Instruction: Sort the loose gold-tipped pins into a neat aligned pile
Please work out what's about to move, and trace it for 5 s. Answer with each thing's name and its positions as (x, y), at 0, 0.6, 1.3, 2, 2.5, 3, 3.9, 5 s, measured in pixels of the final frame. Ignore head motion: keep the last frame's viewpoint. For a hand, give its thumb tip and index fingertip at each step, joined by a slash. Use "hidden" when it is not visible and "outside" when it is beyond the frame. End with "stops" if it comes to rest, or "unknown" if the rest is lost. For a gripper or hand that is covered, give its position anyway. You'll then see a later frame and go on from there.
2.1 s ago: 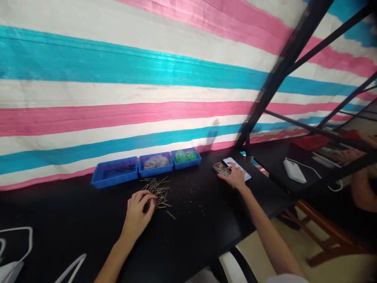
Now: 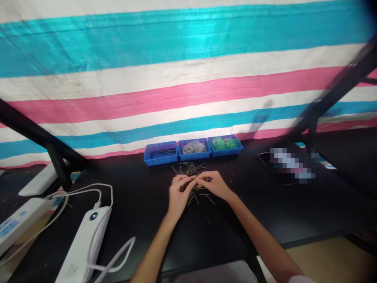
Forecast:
left hand: (194, 182)/(195, 178) (195, 182)/(194, 178) (190, 179)/(190, 176) (174, 158)/(173, 152) (197, 183)/(191, 168) (192, 179)/(193, 173) (194, 176)/(192, 173) (194, 176)/(192, 174)
right hand: (196, 179)/(196, 184) (195, 180)/(193, 184) (196, 177)/(193, 179) (198, 188)/(201, 167) (199, 180)/(198, 177) (197, 176)/(199, 175) (197, 176)/(194, 173) (195, 179)/(192, 181)

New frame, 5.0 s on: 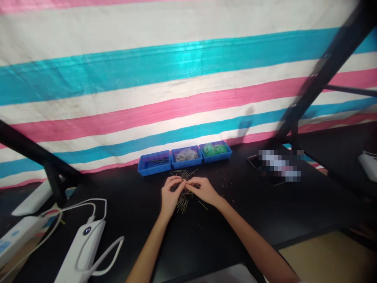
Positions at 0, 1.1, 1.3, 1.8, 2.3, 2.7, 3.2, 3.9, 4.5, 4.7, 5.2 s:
pile of gold-tipped pins: (184, 195) (184, 195) (188, 186) (187, 190) (185, 194) stops
left hand: (185, 183)/(185, 181) (178, 180)/(178, 175) (190, 188)/(188, 179) (185, 185)/(186, 179) (188, 184)/(188, 182) (192, 187)/(187, 180) (192, 186)/(190, 182) (186, 183)/(187, 182) (186, 183)/(185, 182) (184, 182)/(184, 181) (189, 186)/(189, 184)
right hand: (187, 186)/(184, 188) (191, 196)/(191, 177) (193, 189)/(190, 181) (192, 183)/(192, 184) (190, 180)/(189, 184) (191, 181)/(190, 175) (190, 182)/(189, 173) (189, 182)/(185, 180) (187, 188)/(186, 189) (189, 183)/(189, 183) (190, 180)/(189, 180)

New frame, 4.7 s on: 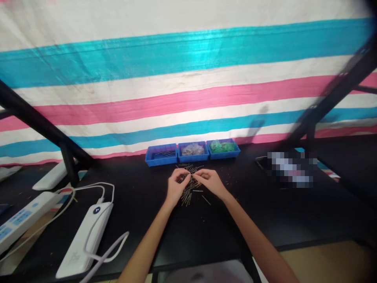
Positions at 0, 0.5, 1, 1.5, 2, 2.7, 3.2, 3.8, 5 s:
thin gold-tipped pin: (191, 175) (194, 176) (170, 161) hidden hidden hidden hidden hidden hidden
left hand: (189, 176)/(189, 174) (194, 179)/(194, 178) (172, 161)/(170, 159) (186, 167)/(185, 158) (199, 182)/(197, 170) (195, 179)/(197, 177) (196, 176)/(197, 174) stops
right hand: (194, 177)/(194, 177) (196, 174)/(194, 174) (202, 179)/(202, 178) (208, 187)/(207, 178) (202, 180)/(200, 177) (199, 176)/(197, 174) (198, 174)/(196, 168) (196, 177)/(194, 172) (193, 179)/(193, 179)

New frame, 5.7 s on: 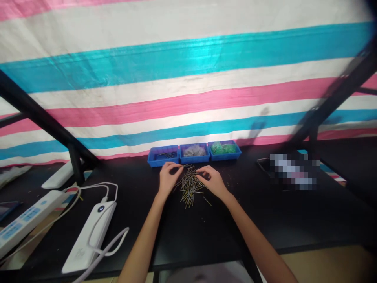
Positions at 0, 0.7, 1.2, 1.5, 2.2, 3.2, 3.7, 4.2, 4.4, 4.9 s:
thin gold-tipped pin: hidden hidden hidden hidden (196, 171) (196, 173) (195, 177) (197, 175) (188, 170) hidden
left hand: (183, 168)/(183, 166) (192, 182)/(192, 173) (193, 181)/(195, 178) (193, 181)/(193, 181) (196, 179)/(195, 173) (194, 176)/(194, 175) (194, 176)/(195, 176) (198, 179)/(198, 177) (188, 172)/(188, 171) (177, 162)/(176, 156)
right hand: (198, 176)/(196, 172) (197, 191)/(196, 178) (197, 180)/(197, 181) (197, 178)/(198, 179) (199, 173)/(196, 174) (198, 174)/(196, 173) (195, 180)/(195, 182) (199, 174)/(197, 175) (200, 172)/(198, 170) (197, 185)/(199, 170)

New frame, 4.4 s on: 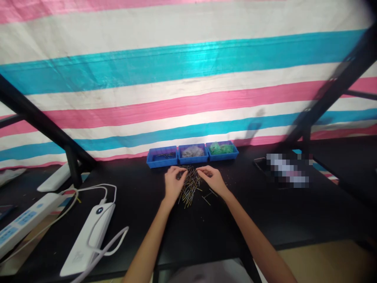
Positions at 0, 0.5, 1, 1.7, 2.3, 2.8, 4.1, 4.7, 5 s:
left hand: (187, 172)/(187, 171) (176, 162)/(175, 157) (213, 202)/(212, 197) (192, 181)/(183, 168) (198, 183)/(195, 170) (196, 182)/(197, 175) (196, 183)/(197, 181) (195, 178)/(196, 175) (193, 176)/(193, 172)
right hand: (199, 172)/(196, 170) (196, 184)/(197, 171) (201, 182)/(197, 177) (211, 188)/(211, 179) (201, 183)/(197, 179) (200, 180)/(196, 176) (196, 179)/(196, 178) (196, 175)/(193, 173) (197, 175)/(193, 172)

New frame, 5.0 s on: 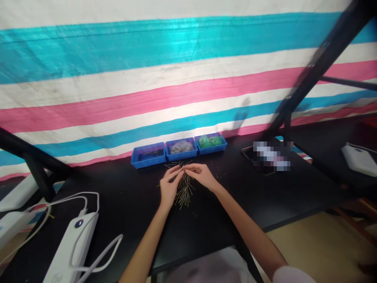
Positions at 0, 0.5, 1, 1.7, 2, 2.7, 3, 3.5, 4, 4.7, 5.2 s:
thin gold-tipped pin: (184, 169) (181, 171) (185, 169) (185, 172) (183, 170) (179, 168) (153, 153) hidden hidden hidden hidden
left hand: (183, 174)/(183, 169) (179, 172)/(178, 170) (184, 174)/(184, 173) (185, 174)/(184, 172) (182, 172)/(181, 172) (177, 169)/(177, 167) (154, 156)/(152, 152) (172, 173)/(172, 167) (169, 174)/(172, 175) (172, 175)/(177, 177) (175, 177)/(178, 179)
right hand: (187, 172)/(183, 168) (185, 175)/(182, 173) (188, 169)/(187, 170) (183, 178)/(183, 178) (186, 171)/(184, 171) (188, 171)/(186, 172) (190, 171)/(189, 172) (184, 182)/(184, 169) (186, 180)/(186, 172) (188, 176)/(187, 172) (188, 176)/(187, 174)

